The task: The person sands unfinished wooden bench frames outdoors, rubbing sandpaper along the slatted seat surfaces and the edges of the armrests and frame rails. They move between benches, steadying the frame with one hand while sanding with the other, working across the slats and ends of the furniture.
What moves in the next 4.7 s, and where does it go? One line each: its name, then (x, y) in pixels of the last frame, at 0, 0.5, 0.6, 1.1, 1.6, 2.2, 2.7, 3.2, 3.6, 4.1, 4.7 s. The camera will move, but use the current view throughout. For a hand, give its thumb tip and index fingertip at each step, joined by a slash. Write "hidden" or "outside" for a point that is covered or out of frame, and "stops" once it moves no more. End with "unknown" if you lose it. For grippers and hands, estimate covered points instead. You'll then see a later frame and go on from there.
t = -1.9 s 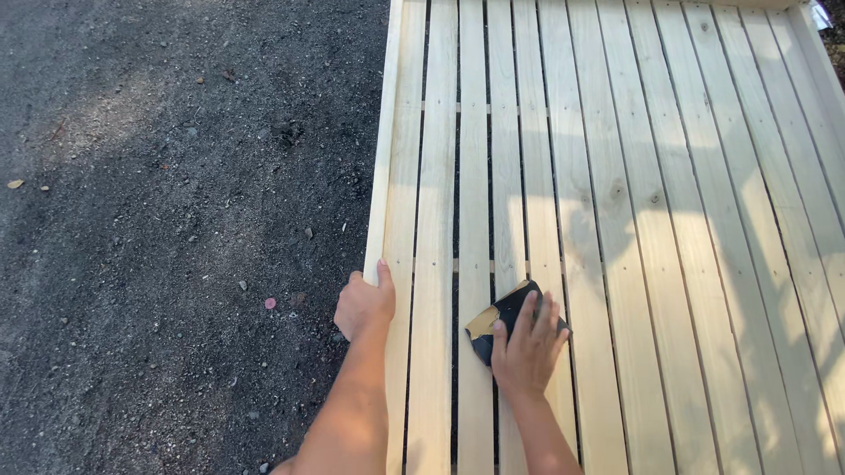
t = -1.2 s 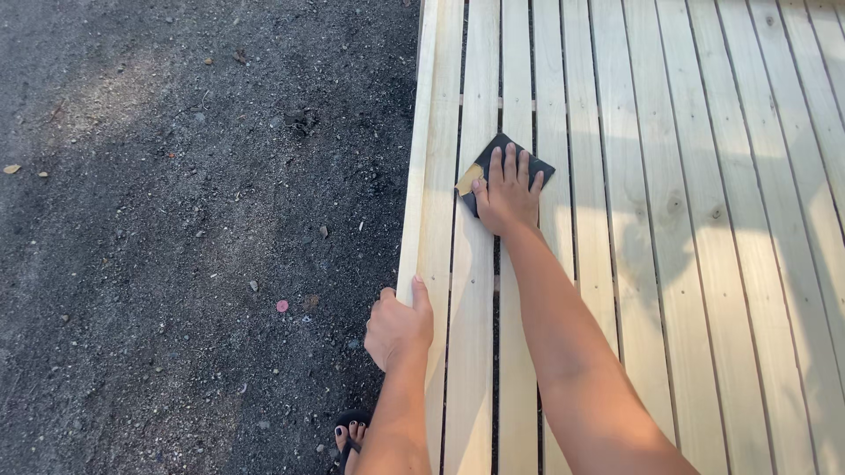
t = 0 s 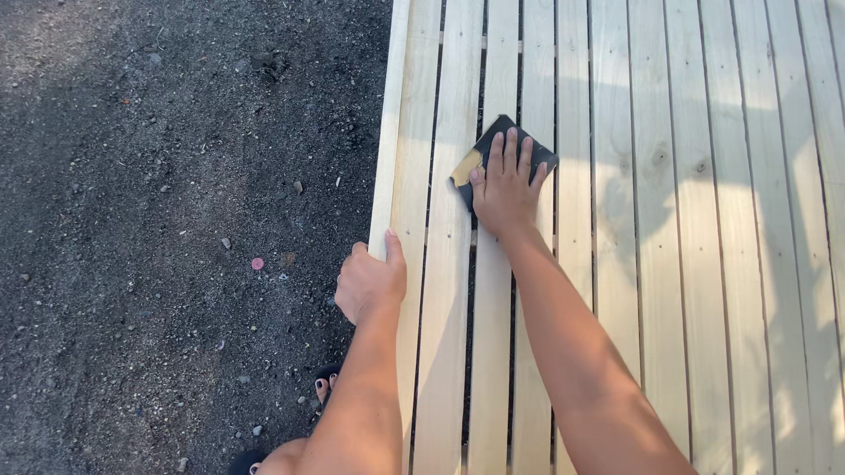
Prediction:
folded black sandpaper: (503, 169) (531, 439) (526, 363) (516, 193) (522, 370) (520, 249) (513, 334) (510, 220) (514, 398) (509, 177) (527, 357)
right hand: (477, 175)/(504, 139) (504, 428)/(519, 397) (502, 372)/(519, 332) (488, 196)/(513, 160) (490, 374)/(502, 345) (487, 251)/(510, 211) (485, 342)/(497, 296) (478, 217)/(500, 176) (479, 398)/(496, 347) (478, 174)/(505, 134) (496, 360)/(517, 315)

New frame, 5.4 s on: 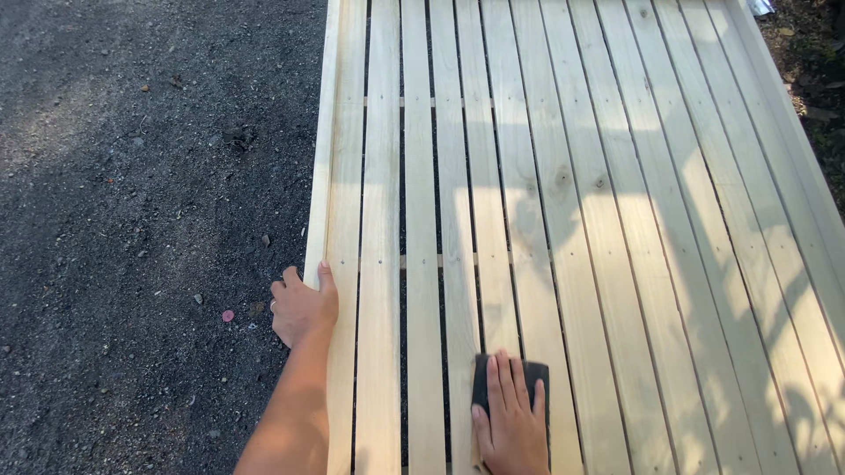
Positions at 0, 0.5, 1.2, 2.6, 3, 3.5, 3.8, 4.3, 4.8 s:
folded black sandpaper: (510, 406) (522, 354) (536, 436) outside (529, 211) (532, 455) (510, 456) (476, 310) (476, 277)
left hand: (323, 268)/(292, 272) (459, 322)/(431, 289) (455, 318)/(427, 282) (456, 320)/(428, 284) (458, 325)/(428, 289) (457, 317)/(429, 282) (454, 328)/(432, 288) (463, 387)/(460, 339) (501, 292)/(507, 261)
right hand: (479, 404)/(498, 360) (492, 352)/(513, 312) (502, 426)/(525, 384) outside/(532, 459) (499, 205)/(523, 172) (495, 449)/(517, 400) (476, 459)/(498, 409) (518, 283)/(532, 254) (534, 330)/(556, 297)

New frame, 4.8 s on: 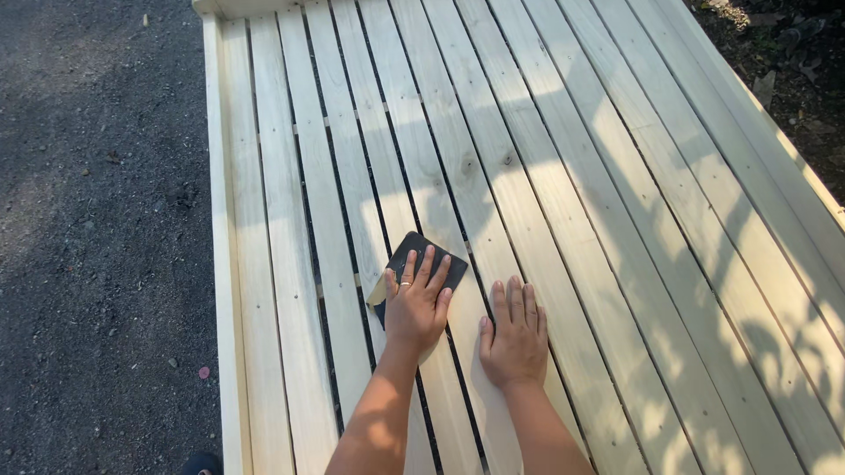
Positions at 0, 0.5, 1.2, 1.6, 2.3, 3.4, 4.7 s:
folded black sandpaper: (419, 280) (395, 303) (399, 272) (394, 388) (384, 264) (410, 369) (490, 338)
left hand: (447, 289)/(446, 256) (428, 310)/(419, 277) (430, 270)/(423, 239) (430, 382)/(418, 346) (418, 266)/(414, 237) (458, 374)/(428, 335) (452, 395)/(430, 353)
right hand: (487, 320)/(501, 281) (486, 321)/(500, 282) (486, 324)/(500, 283) (484, 319)/(498, 280) (486, 323)/(500, 284) (481, 317)/(496, 278) (514, 374)/(513, 338)

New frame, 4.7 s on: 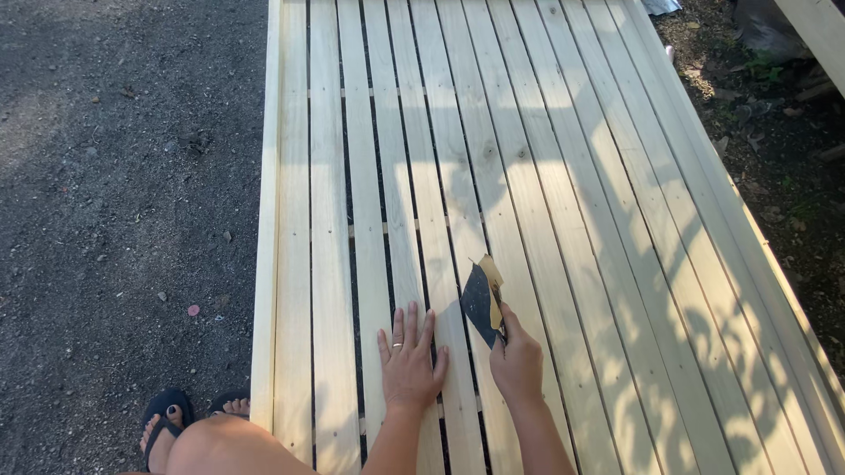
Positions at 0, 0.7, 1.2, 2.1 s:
folded black sandpaper: (483, 301) (471, 289) (477, 305) (415, 320)
left hand: (442, 347)/(428, 308) (444, 349)/(430, 310) (443, 349)/(430, 309) (398, 305)/(403, 301)
right hand: (500, 333)/(503, 304) (483, 308)/(481, 286) (486, 321)/(487, 304) (438, 338)/(441, 322)

